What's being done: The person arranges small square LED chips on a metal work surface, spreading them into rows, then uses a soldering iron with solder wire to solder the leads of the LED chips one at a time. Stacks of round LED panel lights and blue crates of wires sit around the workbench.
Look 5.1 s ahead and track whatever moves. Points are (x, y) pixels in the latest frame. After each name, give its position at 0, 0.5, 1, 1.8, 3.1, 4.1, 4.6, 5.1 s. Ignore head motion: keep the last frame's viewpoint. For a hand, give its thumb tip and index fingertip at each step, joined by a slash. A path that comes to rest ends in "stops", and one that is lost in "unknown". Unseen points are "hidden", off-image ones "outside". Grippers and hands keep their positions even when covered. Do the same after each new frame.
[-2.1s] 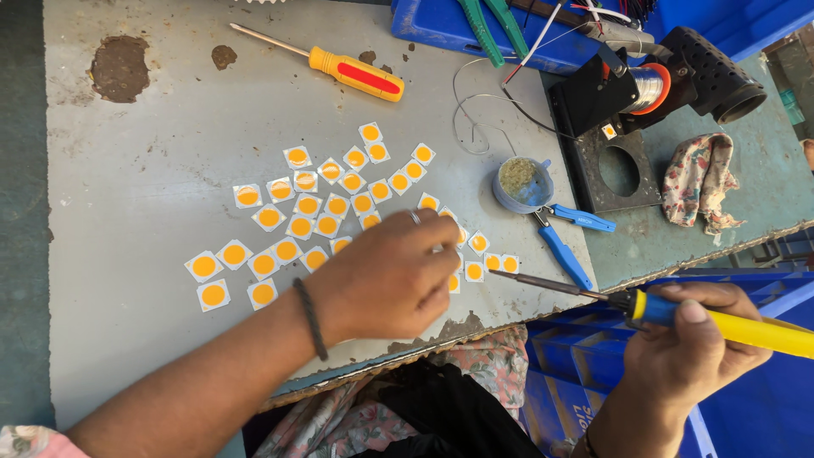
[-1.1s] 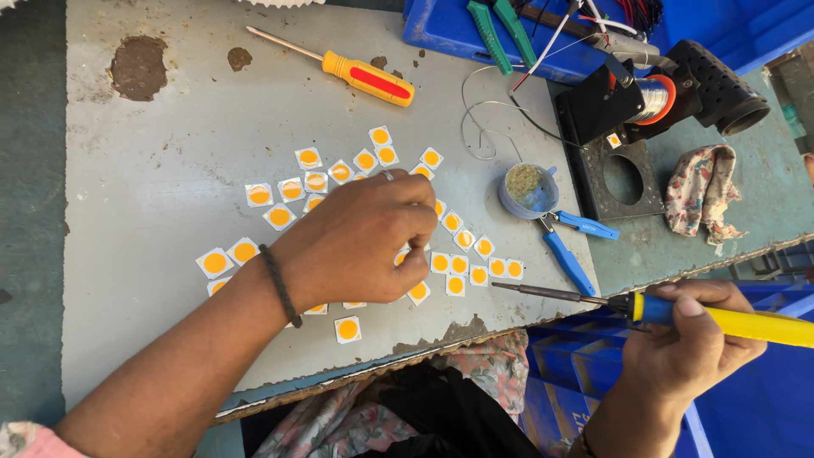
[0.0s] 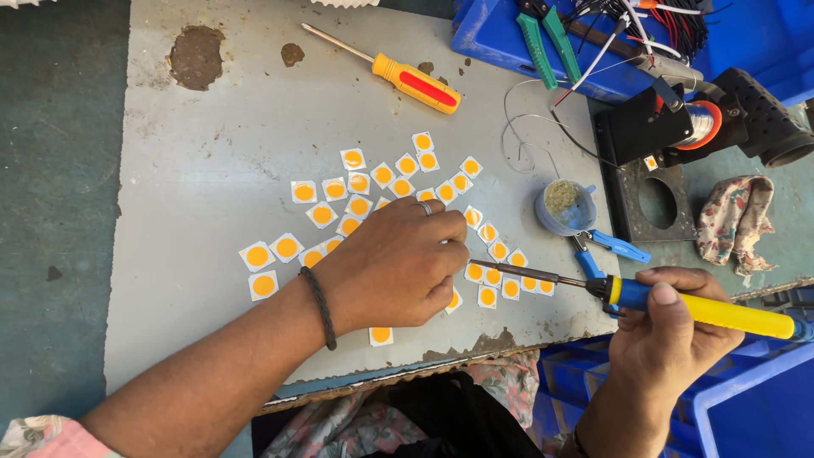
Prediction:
yellow and blue soldering iron: (639, 295) (662, 303) (663, 315) (660, 325) (670, 341) (696, 331) (641, 286) (628, 251)
short thin piece of solder wire: (460, 258) (470, 267) (480, 277) (479, 286) hidden hidden hidden (453, 216)
left hand: (443, 278)/(439, 272) (456, 285)/(447, 278) (453, 304)/(450, 297) (453, 306)/(447, 303) (465, 328)/(457, 320) (444, 268)/(435, 264) (411, 254)/(404, 252) (440, 220)/(433, 223)
right hand: (665, 288)/(649, 285) (686, 302)/(672, 303) (689, 316)/(669, 311) (688, 328)/(671, 323) (696, 351)/(678, 335) (725, 339)/(705, 330) (670, 282)/(648, 282) (653, 241)/(641, 243)

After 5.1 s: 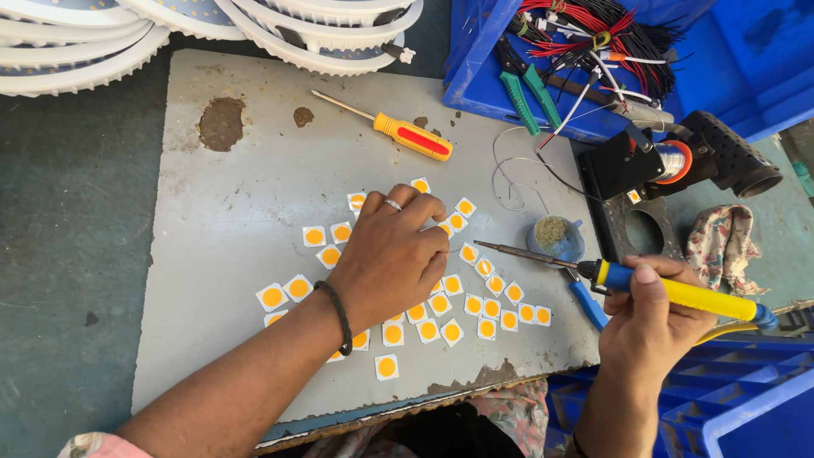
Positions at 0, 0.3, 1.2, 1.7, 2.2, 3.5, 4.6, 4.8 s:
yellow and blue soldering iron: (625, 279) (618, 274) (636, 287) (626, 292) (622, 289) (603, 300) (567, 223) (536, 216)
short thin piece of solder wire: (453, 251) (455, 253) (467, 258) (466, 262) (464, 262) (444, 274) (485, 259) (493, 256)
left hand: (441, 255)/(435, 258) (442, 255)/(435, 258) (451, 266)/(445, 265) (451, 272)/(445, 271) (451, 264)/(446, 262) (428, 278)/(421, 278) (477, 260)/(469, 260) (480, 255)/(471, 255)
right hand: (647, 268)/(637, 271) (636, 263)/(625, 264) (658, 279)/(645, 284) (644, 283)/(633, 287) (643, 281)/(634, 286) (621, 291)/(611, 290) (558, 272)/(580, 239) (501, 268)/(540, 238)

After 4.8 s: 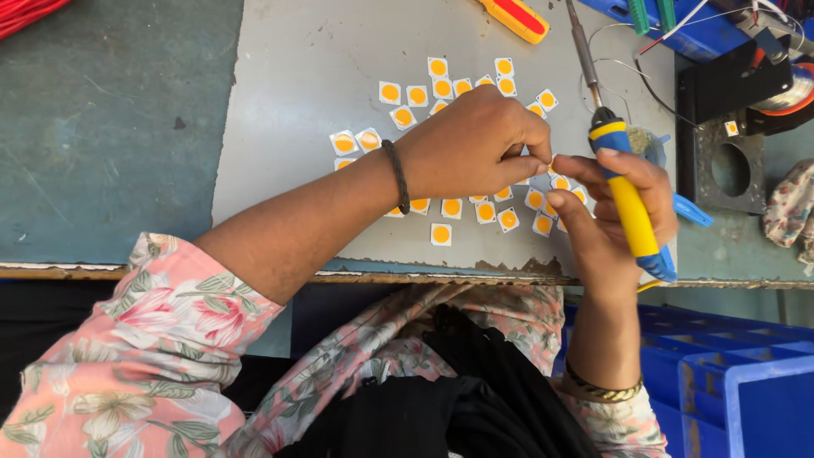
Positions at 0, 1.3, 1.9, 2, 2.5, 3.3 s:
yellow and blue soldering iron: (609, 137) (691, 256) (675, 256) (672, 255) (685, 257) (646, 243)
short thin piece of solder wire: (552, 172) (498, 192) (499, 191) (498, 191) (501, 186) (479, 184)
left hand: (538, 169)/(529, 168) (476, 191)/(466, 192) (476, 189)/(466, 191) (476, 189)/(466, 191) (477, 181)/(467, 182) (458, 176)/(448, 173)
right hand: (555, 190)/(607, 161) (721, 260)/(707, 251) (699, 254)/(692, 254) (695, 252)/(687, 252) (709, 255)/(698, 253) (668, 238)/(662, 234)

